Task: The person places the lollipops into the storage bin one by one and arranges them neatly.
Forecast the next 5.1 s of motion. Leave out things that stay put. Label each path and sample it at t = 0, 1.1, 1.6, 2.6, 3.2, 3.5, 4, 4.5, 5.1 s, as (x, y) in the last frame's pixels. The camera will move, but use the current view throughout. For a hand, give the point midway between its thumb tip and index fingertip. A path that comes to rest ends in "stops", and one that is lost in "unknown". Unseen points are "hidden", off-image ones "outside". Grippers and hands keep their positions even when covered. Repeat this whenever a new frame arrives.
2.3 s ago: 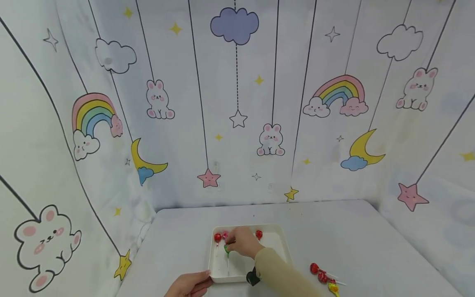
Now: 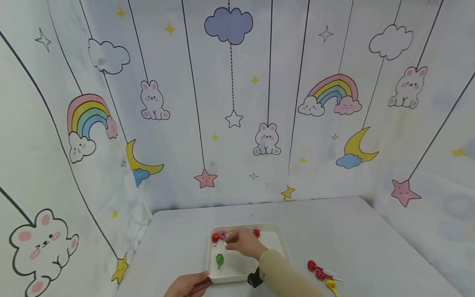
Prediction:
red lollipop: (312, 266) (312, 266) (312, 266) (302, 239) (240, 246) (231, 255) (233, 258) stops
right hand: (227, 247) (311, 259) (311, 264) (302, 240) (240, 246) (231, 256) (233, 261) (233, 260) (238, 254)

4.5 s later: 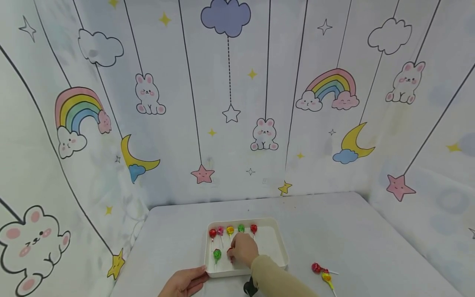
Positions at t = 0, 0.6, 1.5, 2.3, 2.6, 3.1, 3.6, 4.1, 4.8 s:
red lollipop: (317, 268) (317, 268) (317, 268) (316, 268) (316, 267) (315, 265) (311, 251) (297, 236) (254, 237)
right hand: (230, 255) (235, 249) (302, 241) (317, 267) (317, 268) (316, 266) (311, 252) (297, 236) (253, 238)

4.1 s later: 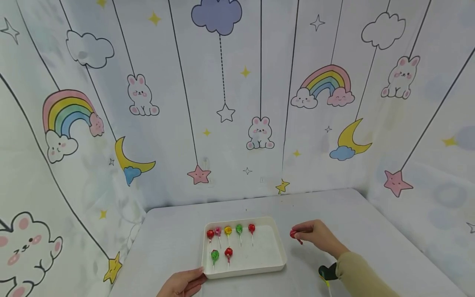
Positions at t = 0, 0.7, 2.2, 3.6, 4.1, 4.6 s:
red lollipop: (295, 235) (252, 237) (240, 252) stops
right hand: (294, 235) (251, 238) (240, 251) (273, 236) (323, 261) (324, 275)

